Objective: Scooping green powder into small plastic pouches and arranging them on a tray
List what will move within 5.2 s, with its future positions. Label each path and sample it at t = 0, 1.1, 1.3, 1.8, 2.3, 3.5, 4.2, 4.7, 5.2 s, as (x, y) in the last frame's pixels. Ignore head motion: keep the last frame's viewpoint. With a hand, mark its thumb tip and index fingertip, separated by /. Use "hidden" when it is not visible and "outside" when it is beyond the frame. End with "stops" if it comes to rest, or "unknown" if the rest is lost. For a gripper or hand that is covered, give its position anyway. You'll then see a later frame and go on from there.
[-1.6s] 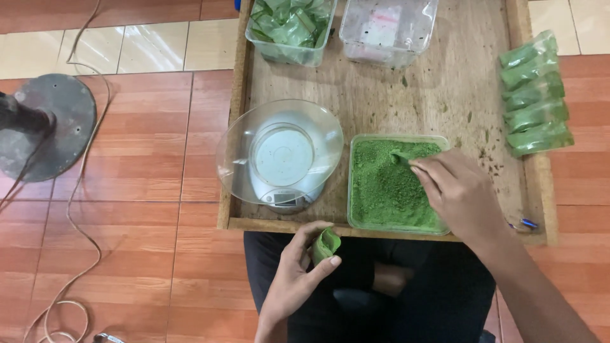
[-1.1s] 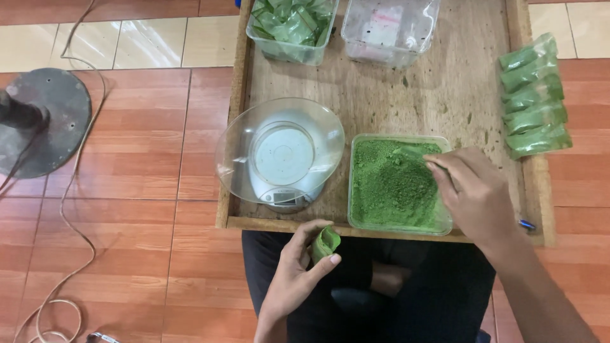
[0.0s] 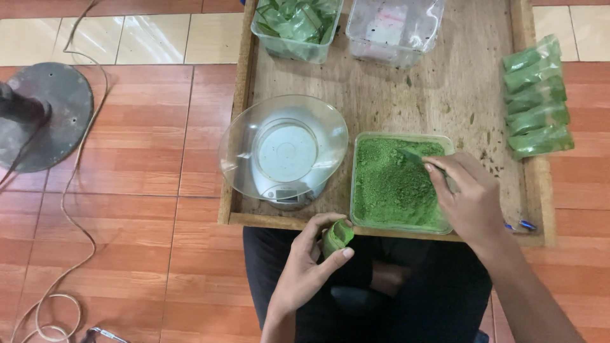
small green plastic pouch: (336, 239) (334, 249) (334, 247) (336, 241) (352, 233) (391, 218) (368, 220) (369, 218) (393, 203)
green plastic spoon: (421, 161) (395, 210) (410, 203) (389, 207) (432, 195) (471, 211) (463, 180) (460, 174) (472, 193)
left hand: (350, 251)/(343, 220) (349, 259)/(343, 229) (349, 257)/(343, 228) (349, 249)/(344, 222) (375, 250)/(360, 213) (405, 235)/(398, 199) (392, 232)/(377, 202) (395, 234)/(380, 200) (411, 220)/(400, 184)
right hand: (430, 165)/(429, 159) (397, 211)/(396, 204) (412, 205)/(409, 198) (385, 207)/(381, 206) (441, 190)/(436, 193) (488, 212)/(483, 203) (475, 185)/(475, 176) (471, 178)/(471, 170) (487, 197)/(483, 189)

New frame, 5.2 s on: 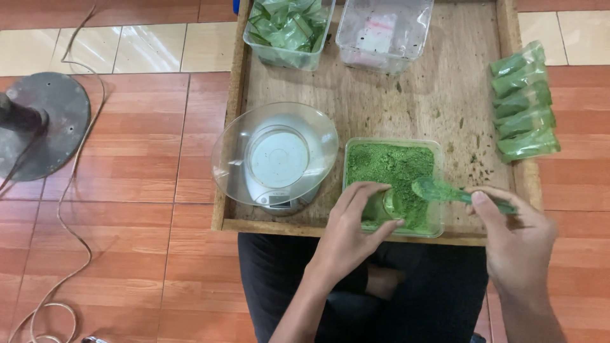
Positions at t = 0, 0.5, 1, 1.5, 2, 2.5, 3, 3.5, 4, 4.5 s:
small green plastic pouch: (381, 206) (367, 212) (354, 213) (376, 215) (364, 218) (351, 219) (358, 216) (375, 213) (340, 215) (366, 215)
green plastic spoon: (459, 195) (469, 200) (440, 181) (458, 200) (447, 223) (407, 219) (428, 207) (419, 224) (431, 184) (450, 183)
left hand: (399, 222)/(388, 187) (386, 224)/(377, 193) (371, 225)/(360, 197) (394, 230)/(382, 197) (387, 229)/(373, 199) (370, 227)/(356, 200) (380, 226)/(368, 196) (392, 225)/(382, 194) (359, 225)/(339, 195) (392, 231)/(374, 196)
right hand: (474, 199)/(470, 191) (478, 207)/(475, 198) (450, 186)/(451, 178) (471, 202)/(470, 193) (461, 229)/(455, 221) (414, 224)/(411, 218) (441, 204)/(436, 200) (433, 233)/(429, 222) (438, 185)/(437, 179) (463, 182)/(462, 180)

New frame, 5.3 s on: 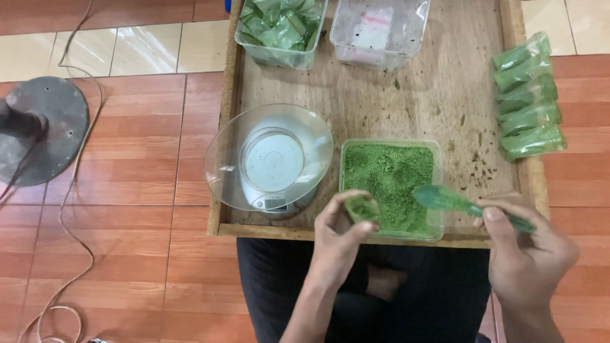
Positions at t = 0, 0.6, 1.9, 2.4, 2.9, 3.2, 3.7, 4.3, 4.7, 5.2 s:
small green plastic pouch: (362, 210) (333, 205) (364, 206) (370, 201) (373, 194) (385, 188) (377, 194) (366, 198) (378, 200) (385, 201)
green plastic spoon: (470, 208) (431, 186) (462, 186) (417, 180) (446, 171) (458, 181) (464, 187) (419, 185) (446, 182) (419, 213)
left hand: (368, 223)/(363, 196) (334, 211)/(336, 188) (389, 215)/(375, 187) (394, 215)/(376, 180) (394, 206)/(377, 172) (400, 202)/(387, 166) (399, 203)/(388, 174) (388, 207)/(376, 173) (401, 215)/(388, 177) (406, 213)/(395, 176)
right hand: (480, 211)/(474, 207) (440, 188)/(437, 180) (472, 192)/(470, 181) (425, 179)/(422, 172) (458, 168)/(459, 163) (473, 177)/(470, 170) (477, 185)/(477, 178) (429, 184)/(429, 180) (462, 180)/(460, 175) (433, 221)/(430, 219)

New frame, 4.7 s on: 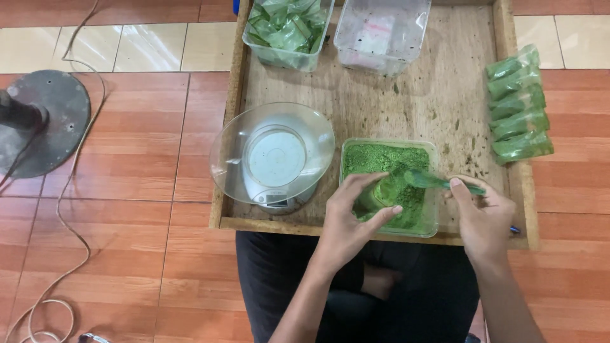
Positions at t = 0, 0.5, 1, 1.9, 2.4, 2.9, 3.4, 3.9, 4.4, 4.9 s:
small green plastic pouch: (377, 195) (383, 198) (363, 193) (376, 197) (355, 195) (358, 195) (373, 198) (370, 198) (365, 194) (365, 193)
green plastic spoon: (440, 183) (416, 208) (413, 189) (445, 200) (441, 188) (417, 188) (449, 180) (426, 200) (407, 186) (431, 182)
left hand: (399, 209)/(387, 174) (403, 209)/(394, 174) (376, 200)/(372, 170) (396, 211)/(381, 179) (369, 200)/(364, 177) (378, 204)/(364, 176) (398, 213)/(384, 181) (394, 209)/(380, 182) (387, 204)/(374, 177) (387, 205)/(367, 178)
right hand: (456, 181)/(454, 176) (429, 216)/(426, 214) (420, 190)/(420, 188) (456, 202)/(453, 197) (449, 192)/(446, 185) (428, 188)/(425, 183) (462, 180)/(462, 174) (439, 207)/(433, 199) (413, 185)/(413, 182) (441, 182)/(439, 176)

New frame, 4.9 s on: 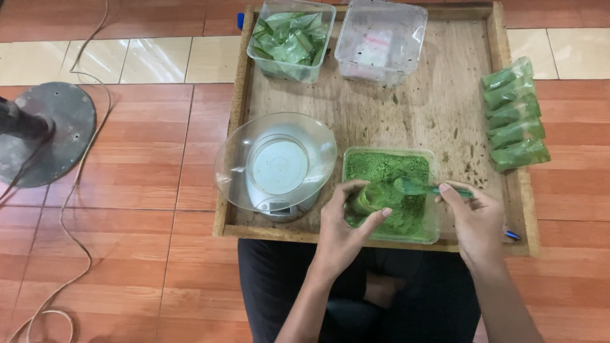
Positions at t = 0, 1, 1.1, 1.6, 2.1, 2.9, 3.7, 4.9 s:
small green plastic pouch: (367, 200) (367, 198) (354, 194) (356, 195) (377, 200) (353, 197) (371, 204) (361, 197)
green plastic spoon: (431, 190) (455, 197) (427, 193) (430, 192) (451, 193) (417, 191) (434, 191) (413, 185)
left hand: (388, 212)/(369, 185) (379, 208)/(375, 184) (362, 201)/(363, 179) (371, 204)/(362, 180) (400, 214)/(386, 184) (362, 203)/(361, 182) (392, 217)/(380, 187) (374, 205)/(369, 181)
right hand: (441, 189)/(439, 184) (460, 202)/(458, 194) (439, 198)/(438, 191) (440, 190)/(438, 183) (463, 191)/(464, 184) (425, 190)/(424, 185) (447, 189)/(448, 183) (423, 188)/(421, 184)

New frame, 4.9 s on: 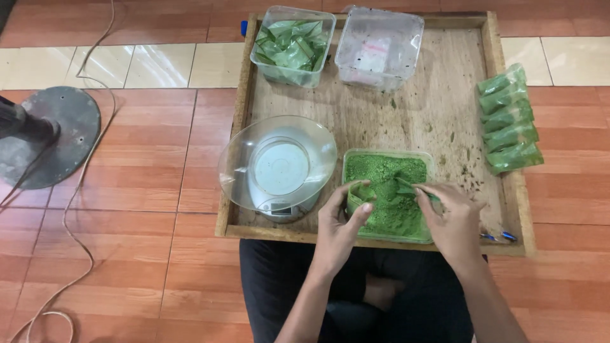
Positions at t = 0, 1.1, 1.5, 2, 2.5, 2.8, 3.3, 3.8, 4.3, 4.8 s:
small green plastic pouch: (360, 197) (370, 202) (380, 206) (352, 202) (356, 202) (365, 204) (374, 208) (381, 209) (358, 199) (362, 201)
green plastic spoon: (411, 187) (437, 190) (446, 201) (445, 193) (418, 189) (443, 188) (443, 189) (423, 216) (430, 187) (423, 185)
left hand: (373, 205)/(369, 182) (389, 214)/(379, 189) (402, 222)/(387, 189) (365, 207)/(364, 186) (374, 212)/(363, 184) (384, 217)/(371, 188) (396, 222)/(383, 190) (400, 223)/(388, 189) (372, 207)/(367, 186) (379, 211)/(369, 186)
right hand: (420, 189)/(418, 186) (449, 186)/(448, 181) (459, 205)/(454, 197) (455, 196)/(455, 188) (425, 194)/(428, 184) (453, 186)/(456, 181) (454, 188)/(453, 181) (432, 217)/(430, 210) (438, 189)/(437, 184) (433, 185)/(433, 180)

